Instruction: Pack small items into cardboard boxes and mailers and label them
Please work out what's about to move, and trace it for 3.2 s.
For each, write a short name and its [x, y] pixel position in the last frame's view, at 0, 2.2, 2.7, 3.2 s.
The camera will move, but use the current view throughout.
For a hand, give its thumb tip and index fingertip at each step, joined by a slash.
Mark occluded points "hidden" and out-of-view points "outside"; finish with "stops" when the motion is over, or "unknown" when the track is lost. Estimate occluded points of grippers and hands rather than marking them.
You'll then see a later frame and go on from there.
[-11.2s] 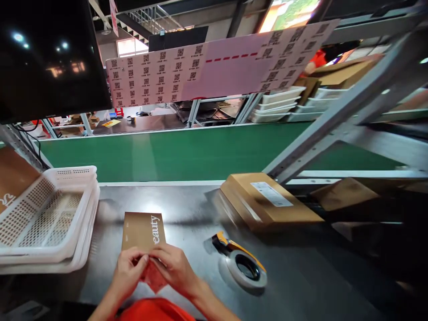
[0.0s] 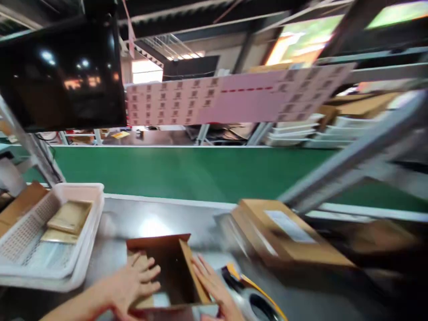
small brown cardboard box: [167, 276] [169, 286] [151, 286] [151, 286]
yellow tape dispenser with tape roll: [253, 298] [180, 277] [178, 276] [176, 275]
left hand: outside/[169, 294] [146, 277]/[156, 267] unknown
right hand: [198, 319]/[191, 271] [201, 287]/[181, 271] unknown

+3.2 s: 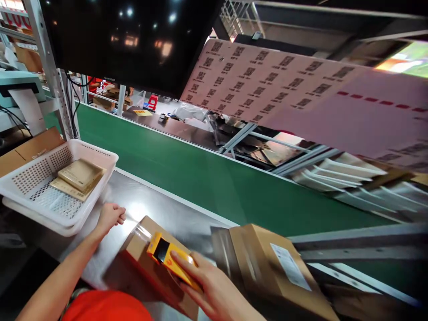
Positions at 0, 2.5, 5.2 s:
small brown cardboard box: [155, 267] [184, 269] hidden
left hand: [124, 207]/[122, 214] [160, 221]/[142, 234] unknown

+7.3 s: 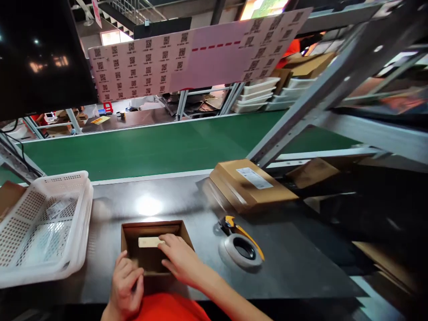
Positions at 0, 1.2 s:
stack of flat beige product boxes: [151, 244] [157, 258]
left hand: [137, 274]/[145, 275] [164, 294]/[150, 275]
right hand: [164, 259]/[157, 248] [177, 280]/[171, 247]

